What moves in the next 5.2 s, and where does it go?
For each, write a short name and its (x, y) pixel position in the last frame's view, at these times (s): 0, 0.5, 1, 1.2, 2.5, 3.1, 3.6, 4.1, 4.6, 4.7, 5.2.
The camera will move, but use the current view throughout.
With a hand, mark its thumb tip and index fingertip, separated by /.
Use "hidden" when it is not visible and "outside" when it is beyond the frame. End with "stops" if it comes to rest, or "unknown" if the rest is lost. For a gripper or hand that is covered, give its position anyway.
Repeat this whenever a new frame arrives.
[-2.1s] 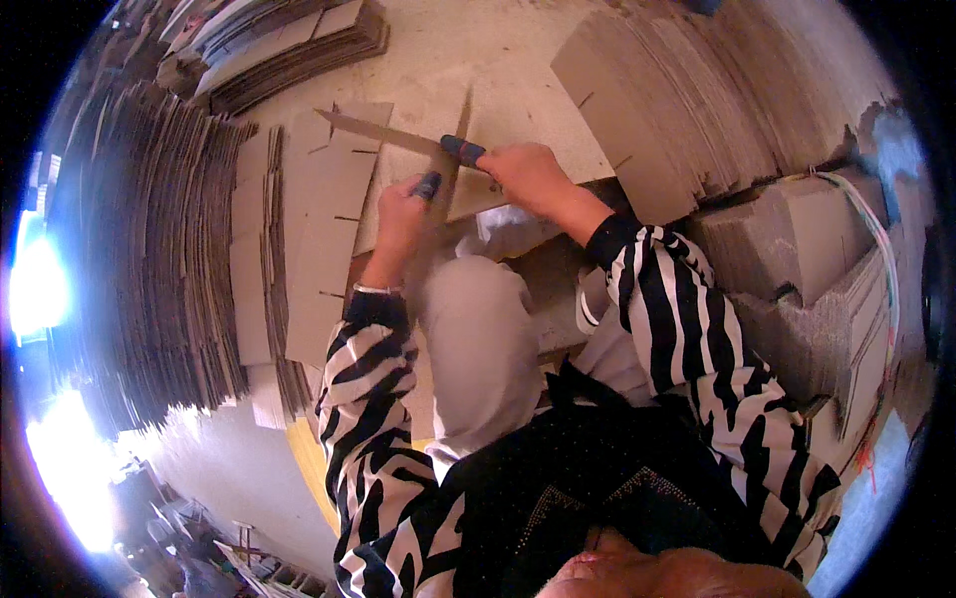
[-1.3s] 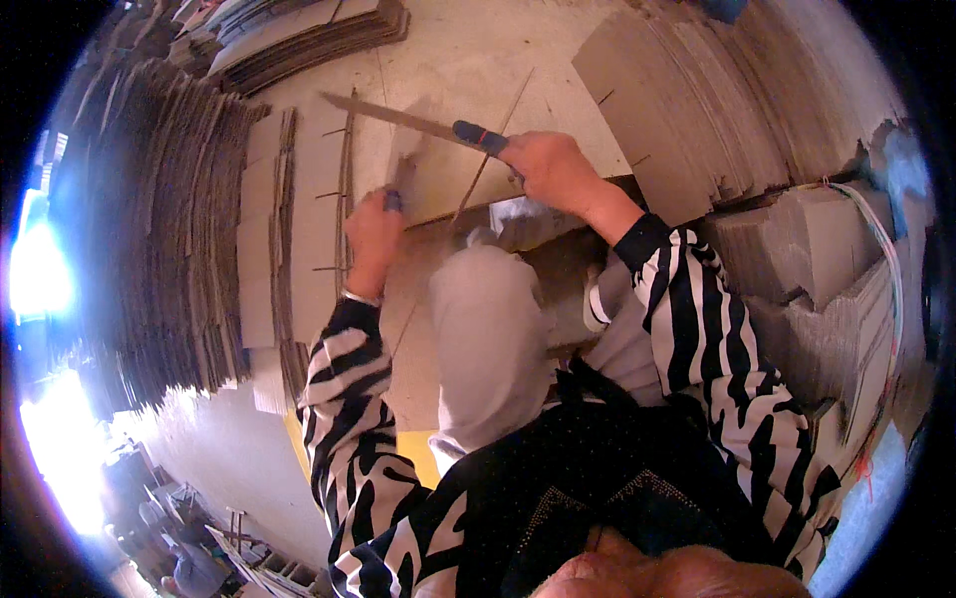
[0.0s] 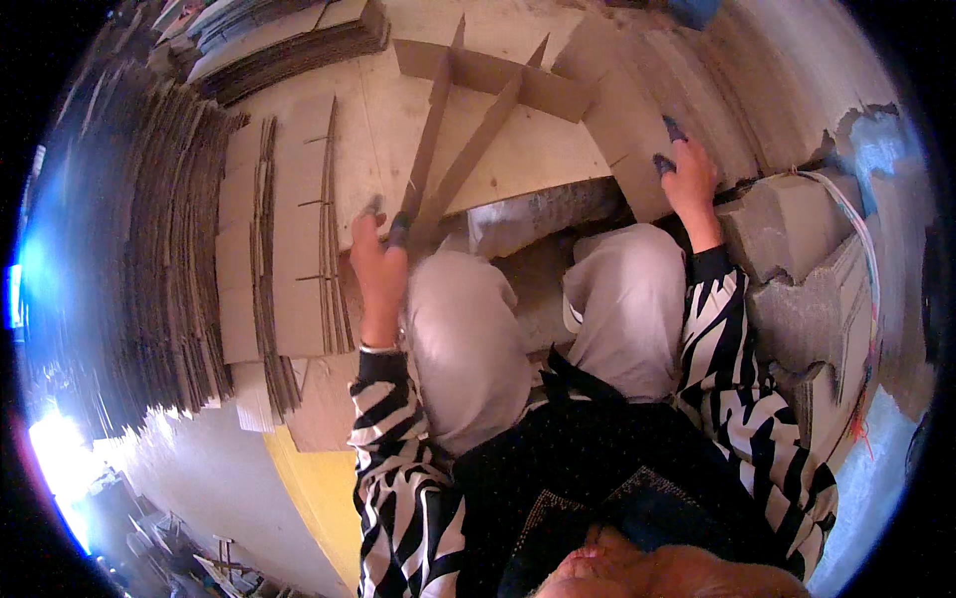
short slotted cardboard strip: (490, 75) (497, 60) (502, 48) (500, 46) hidden (526, 51) (490, 64) (450, 72) (221, 211) (243, 235) (229, 220)
long slotted cardboard strip: (471, 154) (463, 163) (426, 210) (432, 208) (466, 152) (491, 146) (470, 160) (435, 135) hidden hidden hidden
long slotted cardboard strip: (426, 147) (410, 148) (381, 172) (368, 168) (417, 103) (430, 105) (403, 131) (430, 123) hidden hidden hidden
short slotted cardboard strip: (620, 127) (485, 63) (418, 125) (421, 125) (460, 174) (469, 171) (456, 185) hidden hidden hidden hidden
short slotted cardboard strip: hidden hidden (482, 74) (482, 74) (488, 71) (486, 85) (453, 112) hidden hidden hidden hidden
short slotted cardboard strip: hidden hidden hidden hidden hidden hidden hidden (600, 119) (600, 119) (608, 138) (470, 121)
left hand: (388, 226)/(382, 211) (383, 217)/(360, 193) (369, 198)/(357, 188) (356, 192)/(351, 184) (399, 136)/(386, 126) (397, 138)/(393, 131) (385, 138)/(377, 129) (445, 153)/(446, 108) (238, 311)/(223, 278) (262, 330)/(249, 304) (303, 234)/(280, 217)
right hand: (667, 165)/(672, 144) (529, 70)/(540, 63) (487, 141)/(480, 117) (497, 142)/(483, 120) (547, 79)/(550, 60) (550, 111)/(535, 95) (547, 124)/(534, 111) (552, 116)/(541, 99) (666, 176)/(672, 154) (677, 172)/(682, 154) (562, 139)/(552, 118)

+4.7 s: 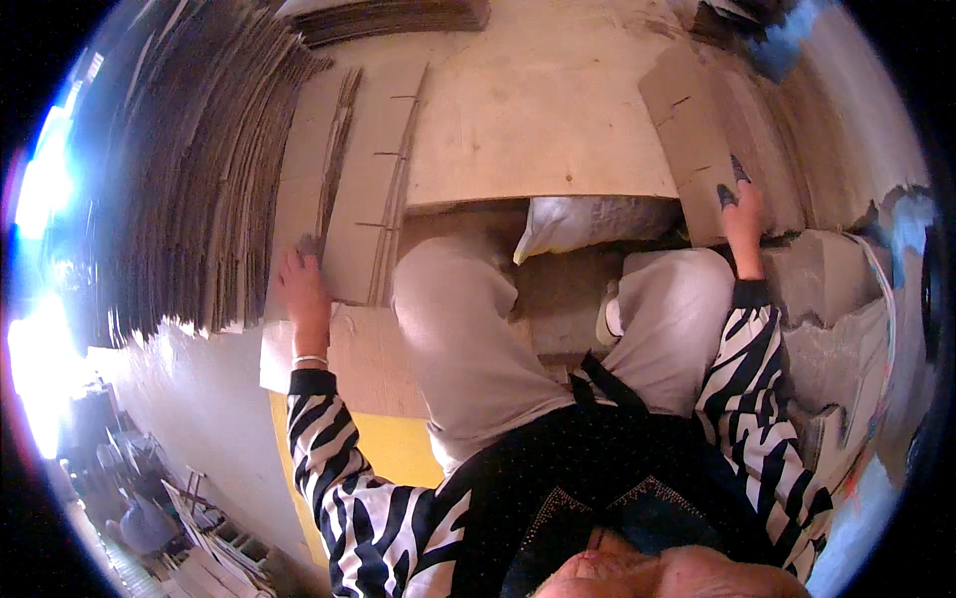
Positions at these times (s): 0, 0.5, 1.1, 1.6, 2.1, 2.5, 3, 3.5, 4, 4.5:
short slotted cardboard strip: (311, 164) (302, 144) hidden hidden hidden hidden hidden hidden hidden hidden
short slotted cardboard strip: (690, 147) (583, 101) (549, 55) (552, 63) (553, 95) (598, 93) (535, 82) (524, 92) (554, 90) (592, 94)
long slotted cardboard strip: (370, 179) (370, 179) (450, 103) (519, 136) (549, 159) (572, 167) (539, 179) (550, 167) (555, 161) (562, 152)
long slotted cardboard strip: hidden hidden hidden hidden (528, 127) (515, 140) (464, 143) (469, 139) (490, 127) (524, 127)
left hand: (306, 264)/(300, 234) (376, 176)/(355, 154) (443, 135)/(445, 121) (504, 135)/(510, 129) (529, 150)/(530, 152) (506, 179)/(505, 160) (440, 157)/(448, 149) (437, 140)/(446, 136) (463, 112)/(471, 108) (424, 230)/(426, 207)
right hand: (732, 197)/(738, 181) (641, 142)/(636, 122) (616, 132)/(603, 115) (603, 139)/(594, 124) (609, 149)/(591, 132) (632, 147)/(621, 127) (606, 135)/(590, 118) (598, 137)/(583, 126) (619, 122)/(604, 109) (710, 173)/(724, 153)

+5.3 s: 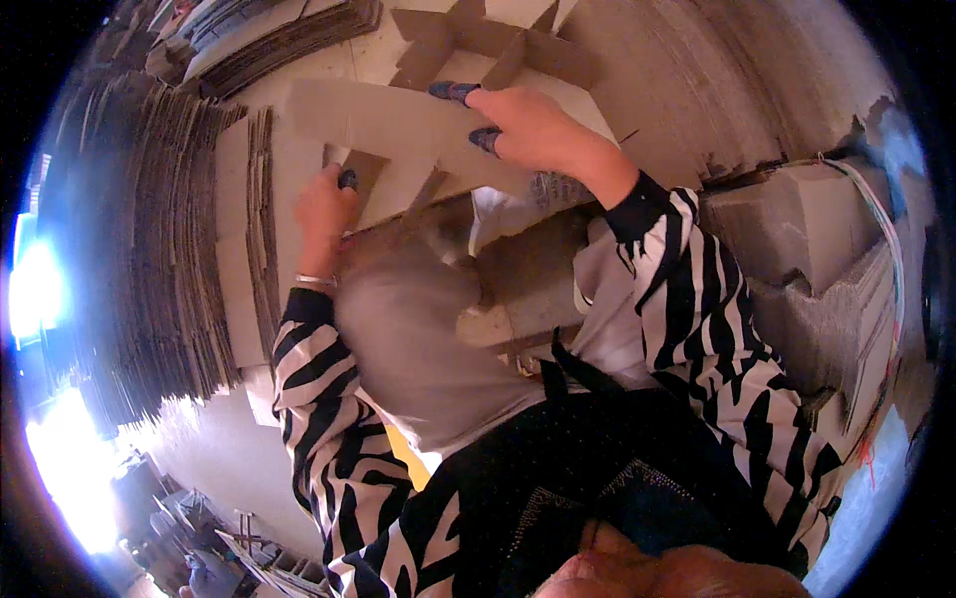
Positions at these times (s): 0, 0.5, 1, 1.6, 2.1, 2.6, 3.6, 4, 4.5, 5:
short slotted cardboard strip: (496, 40) (493, 37) (505, 36) (499, 37) (493, 14) (494, 31) (465, 46) (190, 137) (241, 228) (227, 233)
long slotted cardboard strip: (429, 187) (476, 110) (480, 127) (480, 133) (482, 136) (473, 139) (436, 130) hidden hidden hidden
long slotted cardboard strip: (358, 172) (390, 111) (398, 113) (414, 92) (406, 100) (402, 103) (415, 122) hidden hidden hidden
short slotted cardboard strip: (411, 127) (412, 134) (431, 141) (449, 164) (460, 158) (442, 162) hidden hidden hidden hidden
short slotted cardboard strip: hidden hidden (632, 101) (622, 53) (475, 47) (451, 68) hidden hidden hidden hidden
short slotted cardboard strip: hidden hidden hidden hidden hidden hidden (590, 88) (590, 88) (527, 67) (447, 77)
long slotted cardboard strip: hidden hidden hidden hidden hidden hidden hidden (288, 236) (288, 236) (294, 212)
left hand: (343, 186)/(341, 179) (412, 174)/(403, 163) (432, 179)/(429, 170) (388, 132)/(374, 121) (389, 127)/(382, 121) (382, 135)/(376, 129) (404, 159)/(389, 123) (201, 214)/(185, 186) (262, 313)/(250, 296) (317, 180)/(300, 173)
right hand: (488, 135)/(475, 114) (485, 161)/(472, 143) (521, 168)/(504, 157) (651, 96)/(649, 66) (562, 62)/(551, 39) (538, 104)/(513, 84) (578, 102)/(577, 79) (686, 164)/(698, 142) (641, 124)/(631, 91) (545, 134)/(529, 111)

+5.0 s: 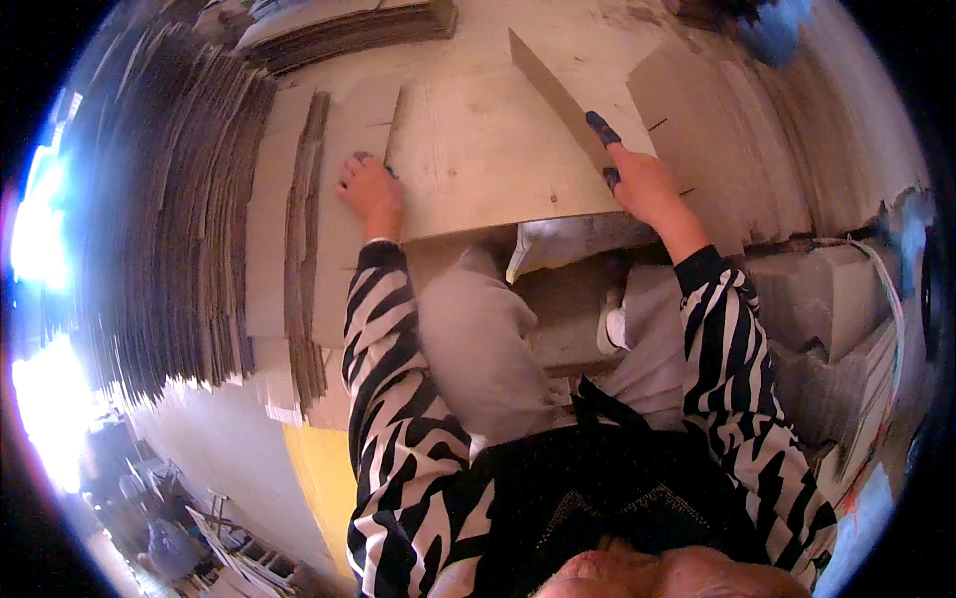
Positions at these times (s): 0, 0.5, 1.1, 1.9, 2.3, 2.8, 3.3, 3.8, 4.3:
short slotted cardboard strip: (568, 112) (527, 99) (560, 141) (523, 136) (553, 137) (580, 130) (615, 104) (606, 88) (607, 87)
long slotted cardboard strip: (361, 202) (503, 175) (558, 199) (540, 209) (555, 206) (539, 191) (553, 179) (520, 220) (559, 162)
long slotted cardboard strip: hidden (411, 194) (411, 194) (481, 176) (520, 177) (525, 178) (530, 176) (488, 181) (493, 145)
short slotted cardboard strip: hidden hidden hidden (702, 155) (702, 155) (702, 155) (716, 134) (518, 150) (510, 161)
left hand: (389, 174)/(372, 163) (492, 174)/(497, 170) (528, 190)/(519, 194) (442, 178)/(446, 170) (472, 169)/(473, 172) (440, 258)/(425, 227) (457, 219)/(451, 200) (439, 201)/(433, 194) (431, 190)/(423, 185)
right hand: (625, 177)/(614, 153) (601, 167)/(588, 153) (601, 178)/(587, 159) (590, 183)/(565, 156) (598, 179)/(583, 165) (633, 149)/(631, 127) (734, 189)/(740, 164) (589, 177)/(585, 151) (583, 208)/(563, 188)

